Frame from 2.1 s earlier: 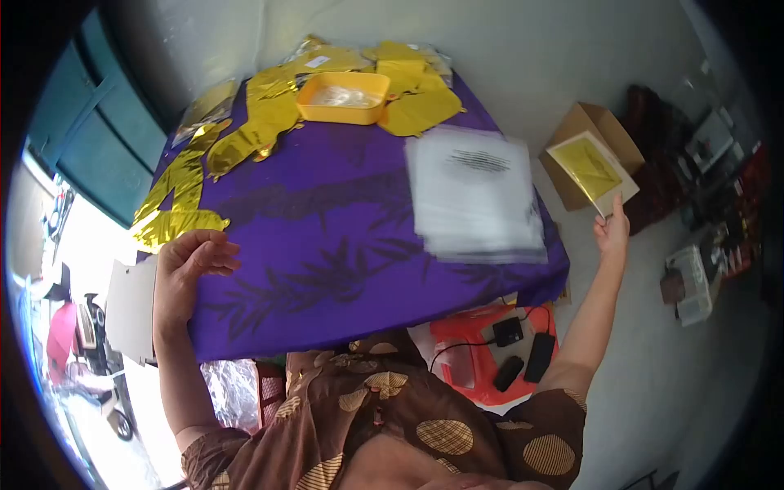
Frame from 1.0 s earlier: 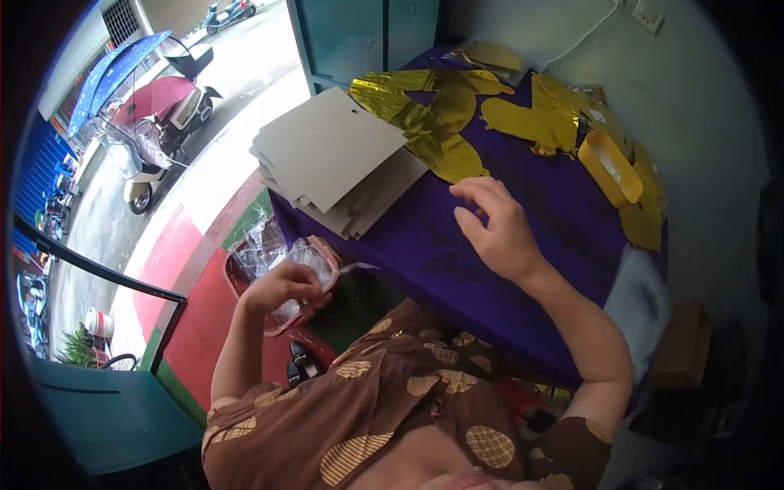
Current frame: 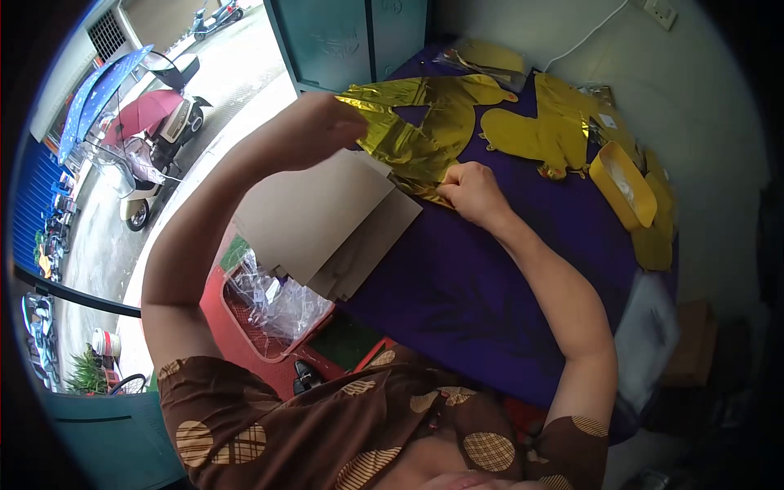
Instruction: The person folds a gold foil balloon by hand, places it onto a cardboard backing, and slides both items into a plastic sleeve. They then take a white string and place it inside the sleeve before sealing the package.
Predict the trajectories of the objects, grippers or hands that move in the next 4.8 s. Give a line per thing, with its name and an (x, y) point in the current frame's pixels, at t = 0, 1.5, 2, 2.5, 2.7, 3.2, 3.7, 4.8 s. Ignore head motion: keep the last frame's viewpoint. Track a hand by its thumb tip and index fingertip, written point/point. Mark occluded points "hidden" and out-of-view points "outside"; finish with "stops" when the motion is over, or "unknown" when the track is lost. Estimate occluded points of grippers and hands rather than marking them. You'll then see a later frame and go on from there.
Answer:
gold foil letter A balloon: (416, 132) (609, 60) (651, 304) (566, 316) (542, 307) (541, 300) (523, 284) (512, 289)
left hand: (359, 131)/(363, 127) (405, 161)/(402, 100) (469, 164)/(430, 139) (544, 333)/(545, 325) (526, 322)/(526, 310) (542, 332)/(532, 320) (553, 271)/(550, 229) (480, 274)/(511, 232)
right hand: (439, 191)/(447, 193) (717, 87)/(715, 80) (721, 337)/(726, 323) (498, 402)/(517, 394) (542, 428)/(555, 397) (570, 337)/(588, 309) (572, 346)/(606, 314) (555, 352)/(577, 315)

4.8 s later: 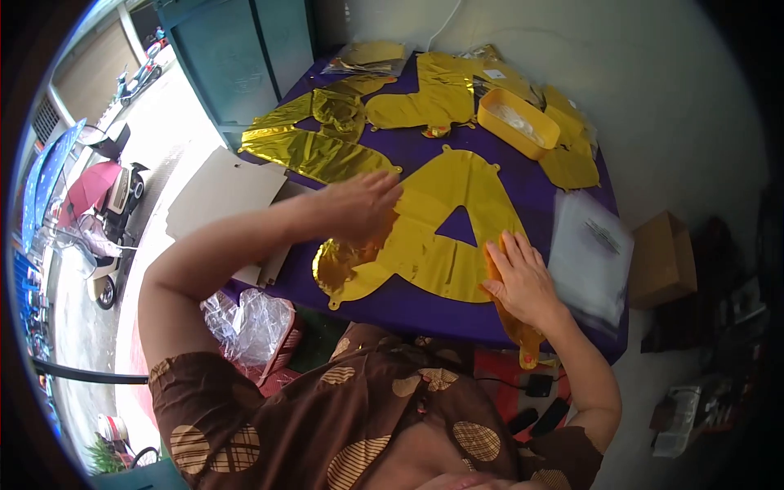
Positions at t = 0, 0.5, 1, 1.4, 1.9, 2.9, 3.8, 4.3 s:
left hand: (381, 232)/(399, 189) (356, 189)/(372, 153) (318, 96)/(312, 104) (319, 98)/(311, 98) (329, 45)/(338, 46) (353, 86)/(350, 94) (363, 106)/(365, 112) (372, 108)/(372, 115)
right hand: (483, 285)/(493, 245) (486, 284)/(494, 243) (488, 284)/(495, 242) (487, 281)/(495, 241) (488, 280)/(496, 241) (482, 226)/(483, 202) (394, 114)/(396, 114) (395, 105)/(403, 116)

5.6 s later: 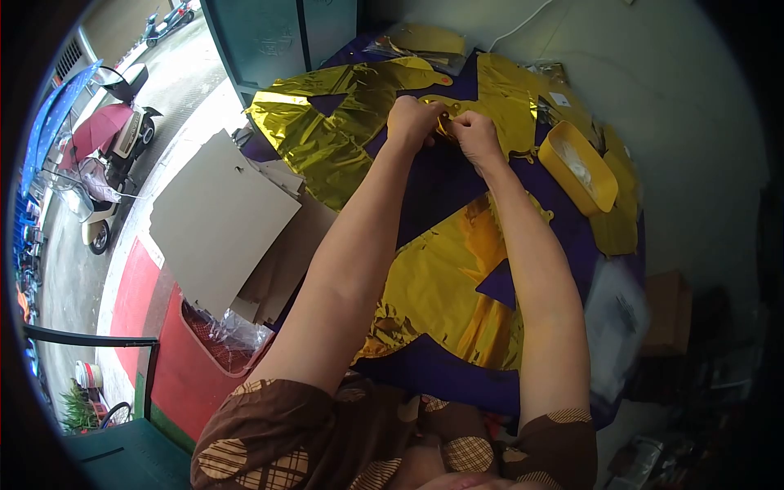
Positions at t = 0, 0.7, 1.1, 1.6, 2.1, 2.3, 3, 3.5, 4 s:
gold foil letter L balloon: (492, 110) (476, 112) (508, 104) (537, 95) (650, 141) (670, 189) (510, 368) (451, 367) (454, 356)
left hand: (442, 108)/(430, 120) (428, 118)/(421, 118) (461, 105)/(454, 100) (510, 123)/(507, 98) (515, 127)/(507, 95) (519, 113)/(505, 100) (434, 339)/(425, 382) (376, 377)/(383, 374) (372, 362)/(377, 358)
right hand: (449, 123)/(451, 127) (485, 91)/(487, 97) (534, 74)/(535, 71) (572, 70)/(577, 51) (715, 116)/(720, 91) (719, 208)/(730, 162) (440, 433)/(442, 430) (519, 405)/(530, 383) (532, 365)/(539, 341)

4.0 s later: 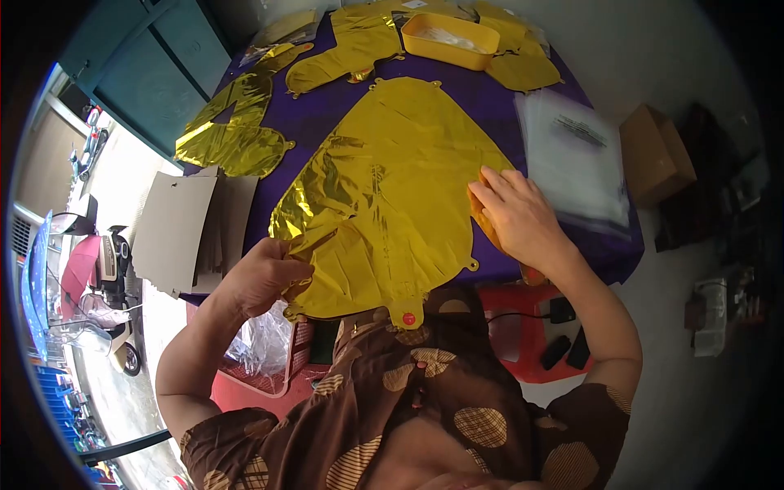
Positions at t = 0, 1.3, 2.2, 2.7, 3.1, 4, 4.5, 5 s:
left hand: (311, 269)/(318, 266) (291, 260)/(305, 252) (290, 259)/(303, 249) (293, 256)/(301, 255) (282, 259)/(268, 243) (464, 94)/(466, 89) (485, 98)/(489, 81) (523, 97)/(517, 85)
right hand: (491, 212)/(479, 184) (497, 209)/(484, 183) (498, 209)/(485, 183) (496, 209)/(485, 184) (497, 210)/(486, 183) (514, 88)/(513, 89) (505, 72)/(511, 71) (529, 37)/(534, 40)

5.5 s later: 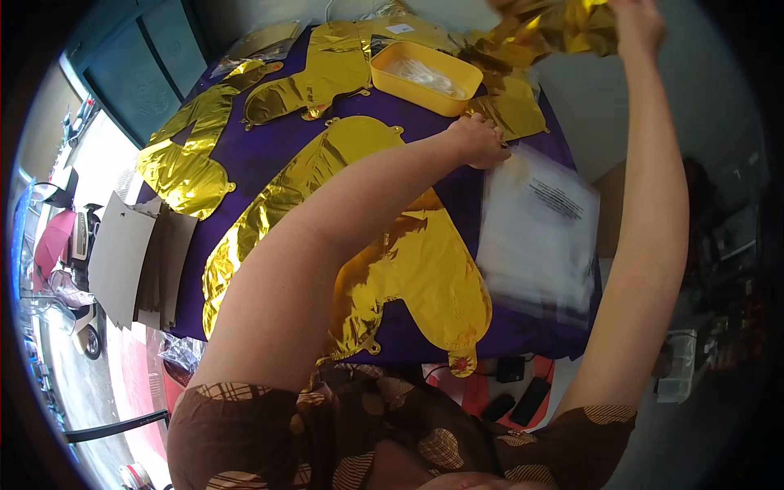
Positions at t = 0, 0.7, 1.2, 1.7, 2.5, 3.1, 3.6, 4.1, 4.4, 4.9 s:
gold foil letter balloon: (551, 31) (588, 49) (642, 100) (667, 157) (330, 231) (320, 247) (321, 245) (320, 261) (329, 261) (328, 259)
left hand: (508, 156)/(492, 136) (525, 119)/(509, 114) (558, 80)/(515, 62) (498, 91)/(504, 123) (316, 165)/(320, 111) (318, 169)/(340, 119) (313, 178)/(337, 149) (322, 169)/(341, 154) stops
right hand: outside outside/(656, 14) unknown

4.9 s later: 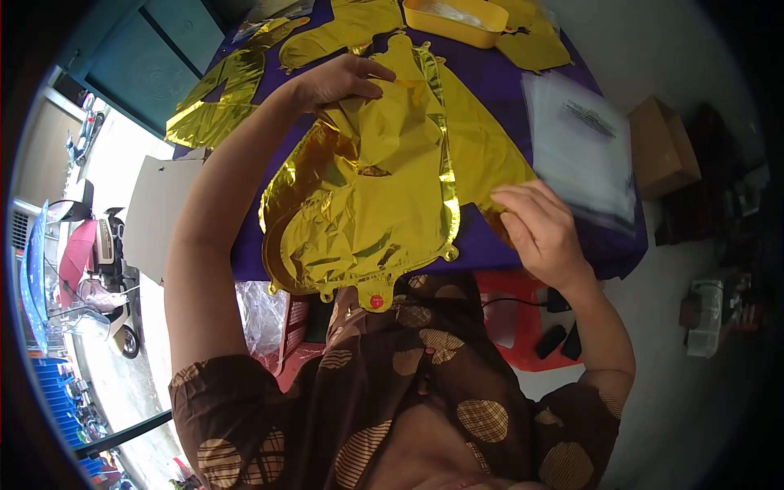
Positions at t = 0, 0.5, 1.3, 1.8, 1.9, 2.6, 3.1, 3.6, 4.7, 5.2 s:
gold foil letter L balloon: (294, 190) (294, 190) (294, 190) (294, 190) (294, 190) (294, 190) (335, 227) (359, 200) (389, 214) (392, 226)
gold foil letter balloon: (386, 184) (383, 183) (381, 177) (362, 189) (362, 189) (357, 202) (364, 190) (374, 174) (385, 174) (386, 181)
left hand: (380, 95)/(392, 81) (375, 99)/(389, 85) (372, 100)/(384, 80) (282, 128)/(262, 104) (237, 206)/(226, 206) (302, 280)/(308, 294) (311, 267)/(303, 251) (387, 271)/(379, 240) (380, 252)/(377, 209) (375, 250)/(375, 215)
right hand: (505, 216)/(502, 199) (437, 216)/(436, 168) (383, 227)/(397, 150) (383, 230)/(376, 164) (383, 233)/(375, 166) (386, 240)/(377, 166) (387, 239)/(375, 167) (390, 234)/(373, 165) (400, 219)/(377, 162) (386, 204)/(395, 140)

